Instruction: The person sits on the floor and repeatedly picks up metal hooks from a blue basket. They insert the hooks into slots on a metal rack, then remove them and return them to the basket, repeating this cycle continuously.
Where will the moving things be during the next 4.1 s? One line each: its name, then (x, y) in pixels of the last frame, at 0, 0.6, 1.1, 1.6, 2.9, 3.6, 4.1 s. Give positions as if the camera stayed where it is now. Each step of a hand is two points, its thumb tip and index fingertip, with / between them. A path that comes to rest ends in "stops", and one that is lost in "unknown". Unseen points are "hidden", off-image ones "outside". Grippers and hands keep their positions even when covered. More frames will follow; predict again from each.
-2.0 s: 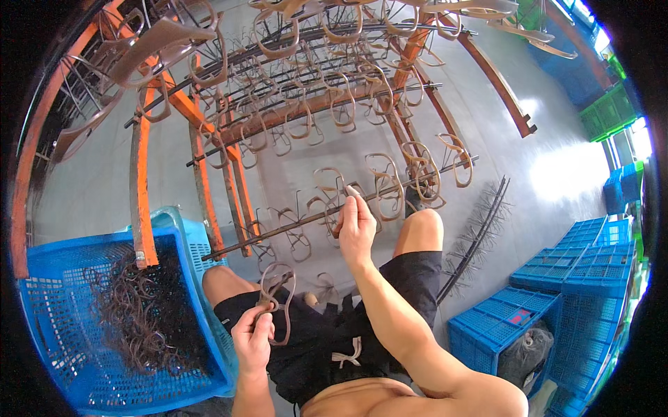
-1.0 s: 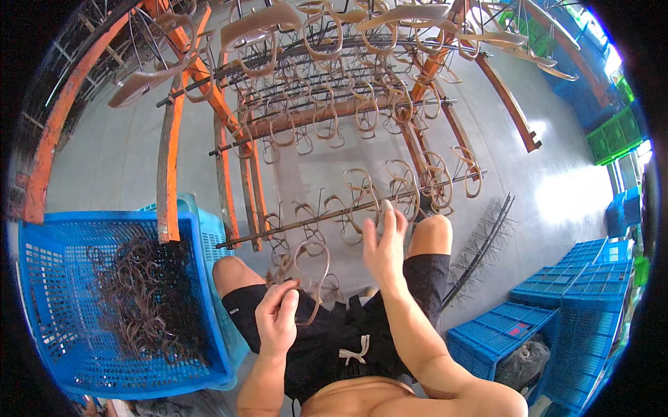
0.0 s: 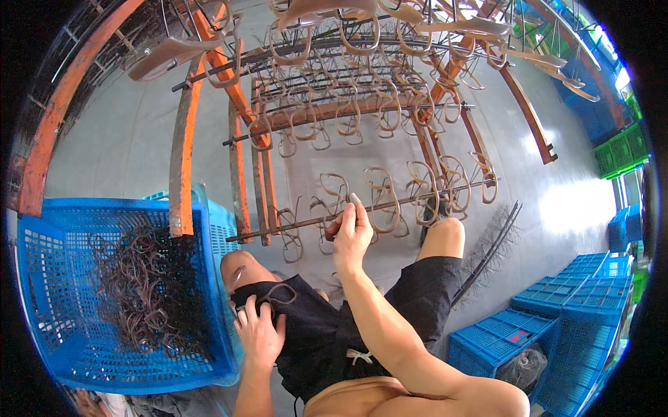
brown eyeglass frame: (335, 204) (321, 209) (327, 212) stops
brown eyeglass frame: (261, 294) (238, 284) (262, 274) (262, 297) (288, 218) (286, 221) (300, 227)
left hand: (279, 317)/(269, 309) (240, 298)/(241, 296) (263, 286)/(268, 280) (283, 309)/(271, 301) (275, 234)/(272, 230) (275, 230)/(283, 234) (250, 259)/(244, 250)
right hand: (350, 205)/(346, 197) (332, 211)/(334, 198) (329, 249)/(350, 220) (290, 311)/(281, 296) (297, 220)/(303, 206) (296, 223)/(301, 211) (322, 278)/(329, 270)

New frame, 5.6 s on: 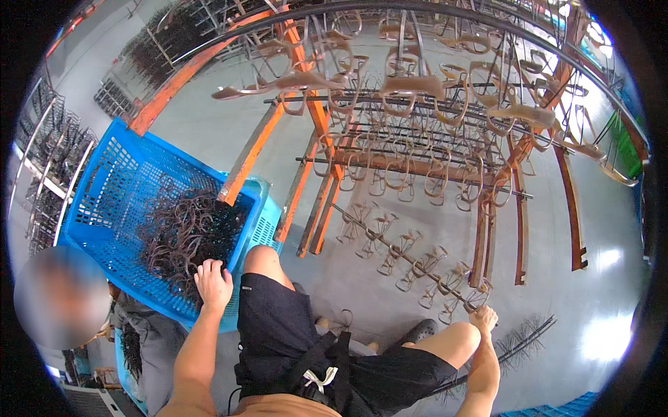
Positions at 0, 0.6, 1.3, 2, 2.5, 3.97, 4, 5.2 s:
black hook rod loaded with eyeglass frames: (403, 255) (413, 240) (405, 214) (409, 206) stops
black metal rod with wire hooks: (506, 357) (506, 357) (506, 357) (506, 357) (495, 356) (550, 371) (551, 371) (427, 267)
brown eyeglass frame: (417, 270) (428, 251) hidden hidden hidden hidden hidden hidden
brown eyeglass frame: (395, 255) (411, 238) hidden hidden hidden hidden hidden hidden
brown eyeglass frame: (371, 240) (387, 228) hidden hidden hidden hidden hidden hidden
left hand: (225, 271)/(220, 265) (221, 287)/(214, 285) (195, 303)/(191, 305) (229, 262)/(219, 259) (220, 264)/(211, 261) (222, 288)/(219, 282) (228, 293)/(227, 286) (312, 234)/(313, 250)
right hand: (476, 311)/(477, 312) (467, 274)/(472, 271) (465, 220)/(464, 220) (457, 380)/(464, 389) (421, 385)/(425, 393) outside outside (566, 321)/(572, 319)

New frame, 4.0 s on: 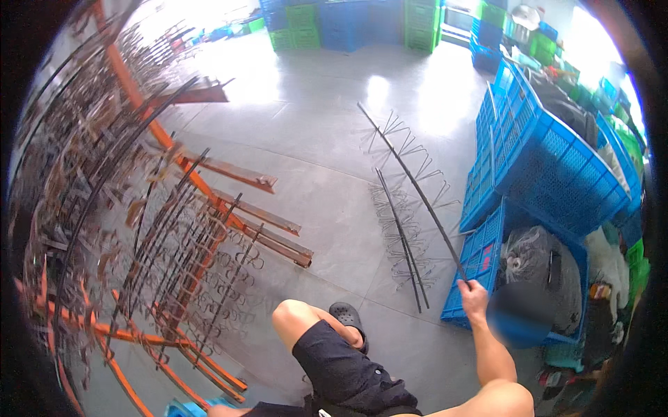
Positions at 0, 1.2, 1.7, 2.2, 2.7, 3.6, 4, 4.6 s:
black metal rod with wire hooks: (416, 188) (257, 321) (258, 325) (265, 323) (260, 328) (271, 326) stops
brown eyeglass frame: hidden (234, 387) (247, 396) (279, 406) (249, 414) (248, 408) (280, 265) (292, 257)
left hand: outside (208, 386)/(222, 390) (230, 397)/(237, 394) (276, 407)/(270, 400) (253, 412)/(248, 406) (237, 403)/(243, 396) outside outside
right hand: (463, 281)/(466, 289) (343, 189)/(343, 182) (304, 228)/(299, 222) (308, 227)/(303, 221) (305, 239)/(301, 230) (280, 350)/(275, 336) (306, 259)/(301, 254) (309, 247)/(306, 248)

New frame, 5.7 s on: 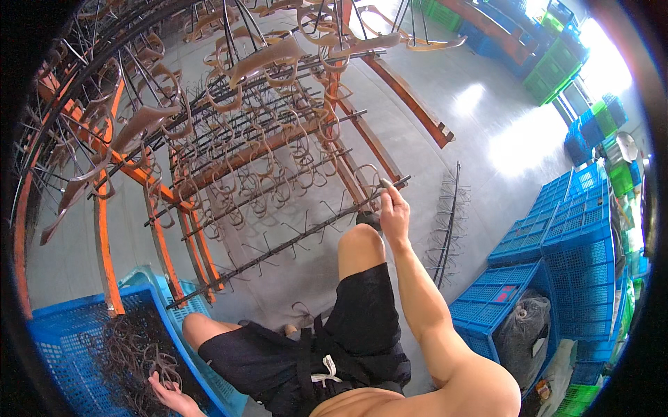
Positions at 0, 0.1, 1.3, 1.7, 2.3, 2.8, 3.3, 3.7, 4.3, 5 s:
brown eyeglass frame: hidden (159, 362) (304, 331) (313, 268) (344, 203) (335, 209) (340, 203) (346, 206) stops
brown eyeglass frame: hidden hidden (293, 336) (292, 305) (294, 322) (290, 320) (294, 313) (279, 331) (317, 218) (301, 224)
brown eyeglass frame: hidden hidden hidden (284, 300) (286, 328) (280, 331) (275, 319) (267, 311) (269, 325) (274, 323)
left hand: (148, 373)/(155, 365) (145, 377)/(154, 367) (276, 339)/(287, 344) (297, 325)/(297, 318) (276, 333)/(272, 329) (270, 335)/(272, 329) (262, 330)/(270, 325) (262, 329)/(271, 327) (248, 331)/(249, 322) (250, 329)/(257, 325)
right hand: (387, 193)/(386, 183) (381, 193)/(380, 183) (306, 321)/(298, 308) (317, 273)/(318, 256) (359, 196)/(353, 194) (343, 201)/(343, 196) (351, 196)/(349, 191) (287, 319)/(284, 303) (327, 214)/(322, 211) (308, 218)/(310, 209)

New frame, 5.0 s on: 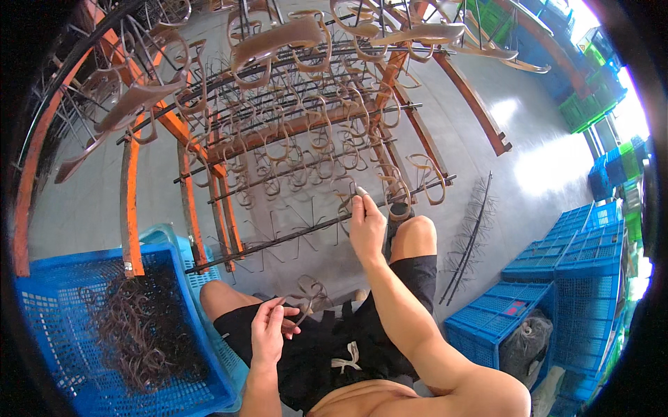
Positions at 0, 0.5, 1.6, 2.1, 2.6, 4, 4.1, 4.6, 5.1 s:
brown eyeglass frame: (303, 302) (310, 296) (321, 215) (315, 217) (304, 221) stops
brown eyeglass frame: hidden hidden hidden hidden hidden (232, 313) (250, 329) (289, 338) (285, 333)
brown eyeglass frame: hidden hidden hidden hidden hidden (237, 326) (252, 341) (275, 339) (280, 329)
left hand: (277, 306)/(283, 303) (279, 297)/(288, 297) (194, 331)/(186, 327) (188, 330)/(181, 333) (169, 328)/(161, 325) (236, 346)/(227, 328) (237, 349)/(239, 330) (260, 335)/(257, 325) (271, 339)/(266, 332)
right hand: (357, 198)/(359, 190) (362, 210)/(367, 202) (336, 219)/(336, 210) (333, 216)/(325, 222) (313, 223)/(317, 210) (246, 310)/(256, 270) (257, 313)/(244, 281) (292, 334)/(283, 326) (293, 325)/(290, 320)

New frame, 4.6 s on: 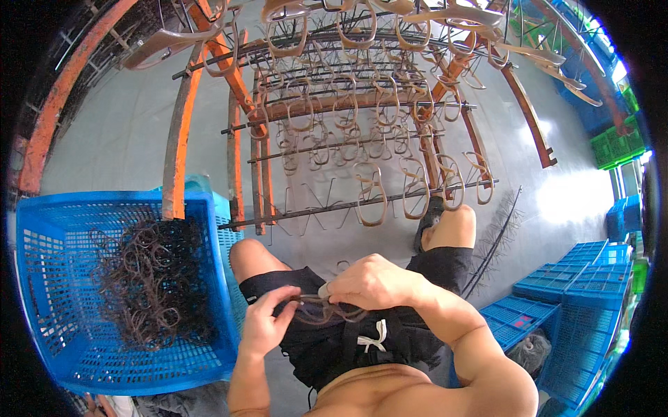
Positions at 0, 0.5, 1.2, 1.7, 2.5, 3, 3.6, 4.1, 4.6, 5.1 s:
brown eyeglass frame: (336, 308) (347, 300) (339, 196) (332, 199) (330, 198) (330, 200) (318, 203) (327, 201) stops
brown eyeglass frame: (311, 309) (313, 300) (283, 270) (288, 268) (293, 268) (295, 267) (287, 267) (278, 288) (288, 208) (289, 207)
left hand: (295, 303)/(294, 292) (302, 309)/(298, 301) (263, 292)/(264, 278) (269, 288)/(271, 276) (272, 286)/(274, 275) (274, 284)/(277, 273) (267, 285)/(269, 274) (249, 272)/(260, 275) (281, 226)/(274, 213) (278, 218)/(272, 208)
right hand: (337, 304)/(329, 295) (346, 294)/(343, 289) (347, 199)/(350, 189) (343, 200)/(341, 196) (342, 200)/(339, 194) (340, 202)/(339, 196) (328, 203)/(334, 188) (294, 287)/(286, 271) (300, 211)/(303, 202) (296, 206)/(302, 193)

